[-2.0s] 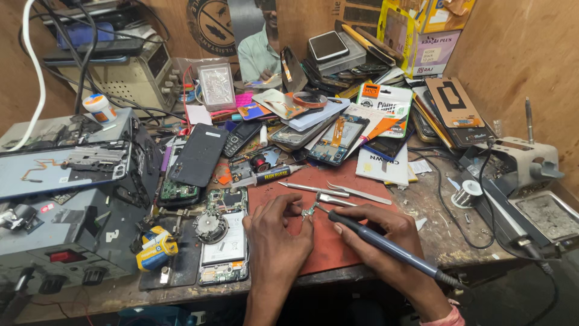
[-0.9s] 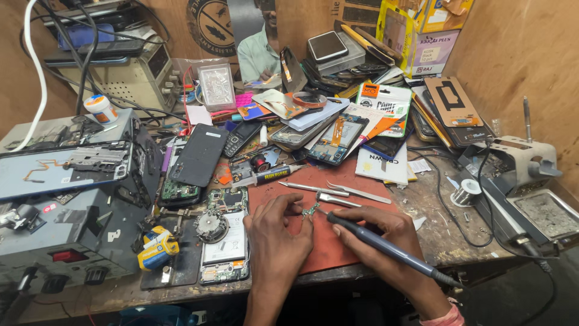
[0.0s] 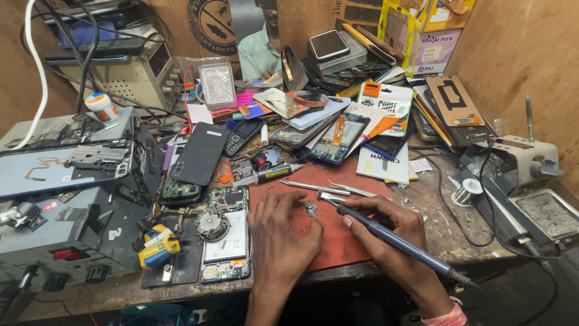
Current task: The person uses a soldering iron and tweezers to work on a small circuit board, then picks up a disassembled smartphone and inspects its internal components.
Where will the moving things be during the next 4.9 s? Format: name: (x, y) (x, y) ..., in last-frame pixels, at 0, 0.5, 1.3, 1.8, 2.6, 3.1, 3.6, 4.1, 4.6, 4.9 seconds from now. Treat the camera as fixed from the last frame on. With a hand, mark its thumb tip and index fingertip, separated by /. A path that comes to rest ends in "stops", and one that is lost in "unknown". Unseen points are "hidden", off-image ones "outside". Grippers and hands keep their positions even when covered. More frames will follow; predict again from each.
blue-grey soldering iron: (392, 238) (388, 241) (382, 244) (391, 240) (387, 239) (386, 241) (386, 241) (384, 241) (387, 238) (389, 238)
left hand: (315, 221)/(303, 196) (298, 215)/(298, 198) (309, 222)/(307, 204) (307, 223)/(304, 202) (307, 219)/(302, 212) stops
right hand: (349, 220)/(349, 203) (345, 227)/(344, 212) (338, 235)/(334, 219) (348, 224)/(346, 210) (345, 224)/(344, 209) (341, 228)/(338, 213) (343, 227)/(341, 211) (342, 230)/(342, 216) (343, 228)/(344, 214) (343, 225)/(343, 213)

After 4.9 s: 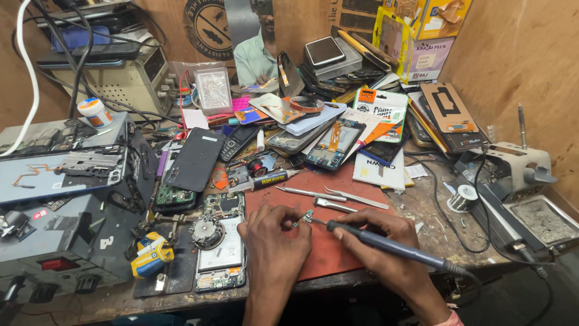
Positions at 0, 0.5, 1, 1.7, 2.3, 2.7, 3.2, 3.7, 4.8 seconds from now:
blue-grey soldering iron: (386, 245) (386, 243) (385, 247) (386, 247) (396, 243) (388, 246) (406, 240) (389, 250) (386, 248)
right hand: (340, 232)/(340, 220) (344, 228)/(345, 214) (340, 235)/(340, 222) (342, 236)/(341, 223) (349, 226)/(351, 219) (347, 232)/(349, 221) (352, 220)/(358, 221) (348, 238)/(350, 230) (342, 236)/(343, 226)

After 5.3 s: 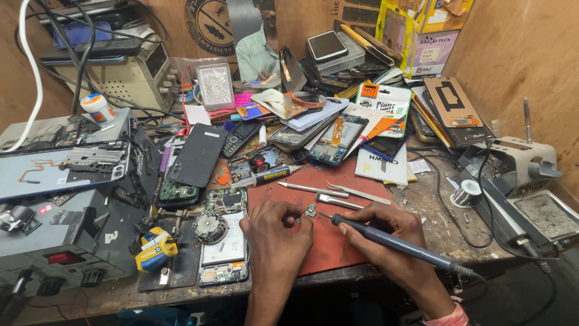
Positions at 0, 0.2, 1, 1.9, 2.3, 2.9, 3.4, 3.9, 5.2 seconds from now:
blue-grey soldering iron: (390, 241) (389, 239) (395, 237) outside outside outside outside outside (567, 175)
right hand: (345, 228)/(347, 218) (345, 228)/(346, 217) (352, 221)/(351, 211) (565, 185)/(574, 174) unknown

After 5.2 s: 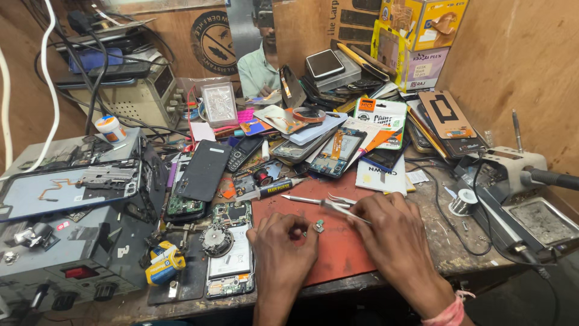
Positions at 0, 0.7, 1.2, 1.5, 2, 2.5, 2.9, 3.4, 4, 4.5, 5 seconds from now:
metal-handled cleaning brush: (354, 216) (370, 214) (343, 195) (344, 195) (338, 197) (345, 196) (342, 196) (348, 198) (358, 196) (345, 197) (348, 203)
right hand: (354, 218)/(360, 210) (358, 218)/(363, 216) (322, 219)/(329, 218) (323, 216)/(330, 213) (322, 220)/(332, 221) (324, 215)/(330, 212) (322, 217)/(330, 215) (325, 217)/(331, 214) (329, 214)/(331, 210) (324, 218)/(332, 215) (324, 219)/(330, 215)

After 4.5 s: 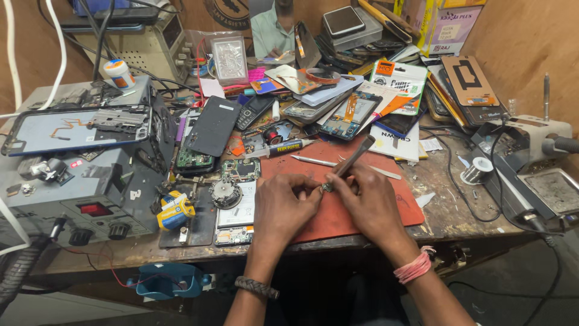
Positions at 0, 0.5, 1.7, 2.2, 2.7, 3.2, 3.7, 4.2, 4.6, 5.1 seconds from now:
small green circuit board: (327, 187) (326, 188) (329, 184) (329, 184) (330, 182) (323, 182) (317, 179) (320, 183) (326, 187) (320, 190)
metal-handled cleaning brush: (353, 158) (356, 164) (380, 160) (384, 155) (381, 156) (382, 156) (378, 157) (383, 156) (357, 156) (351, 172)
left hand: (319, 188)/(314, 185) (320, 190)/(315, 186) (317, 190)/(313, 189) (318, 187)/(311, 187) (318, 189)/(330, 172) (316, 184)/(321, 168) (314, 180)/(318, 167) (310, 183)/(310, 172) (325, 192)/(323, 178) (324, 193)/(316, 186)
right hand: (330, 179)/(338, 177) (331, 179)/(336, 177) (347, 169)/(343, 170) (357, 161)/(351, 172) (354, 163)/(350, 177) (353, 163)/(350, 178) (351, 165)/(349, 179) (356, 162)/(349, 171) (336, 175)/(344, 175) (329, 187)/(328, 178)

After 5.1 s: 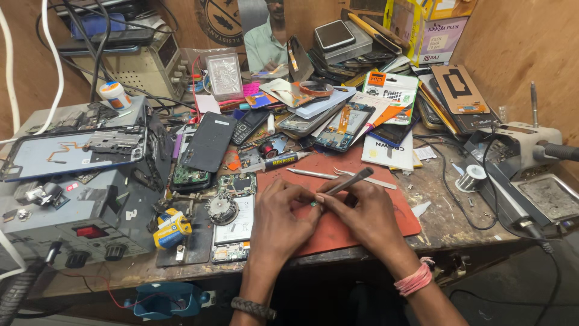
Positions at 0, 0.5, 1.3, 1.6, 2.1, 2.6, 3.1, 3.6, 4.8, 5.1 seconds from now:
metal-handled cleaning brush: (346, 184) (355, 180) (370, 170) (367, 172) (350, 177) (347, 182) (353, 181) (345, 183) (343, 188) (345, 188)
right hand: (324, 200)/(324, 191) (326, 194)/(327, 188) (340, 179)/(344, 179) (335, 183)/(339, 183) (329, 189)/(333, 186) (327, 194)/(332, 191) (328, 190)/(334, 188) (327, 194)/(332, 191) (325, 196)/(327, 192) (327, 195)/(331, 189)

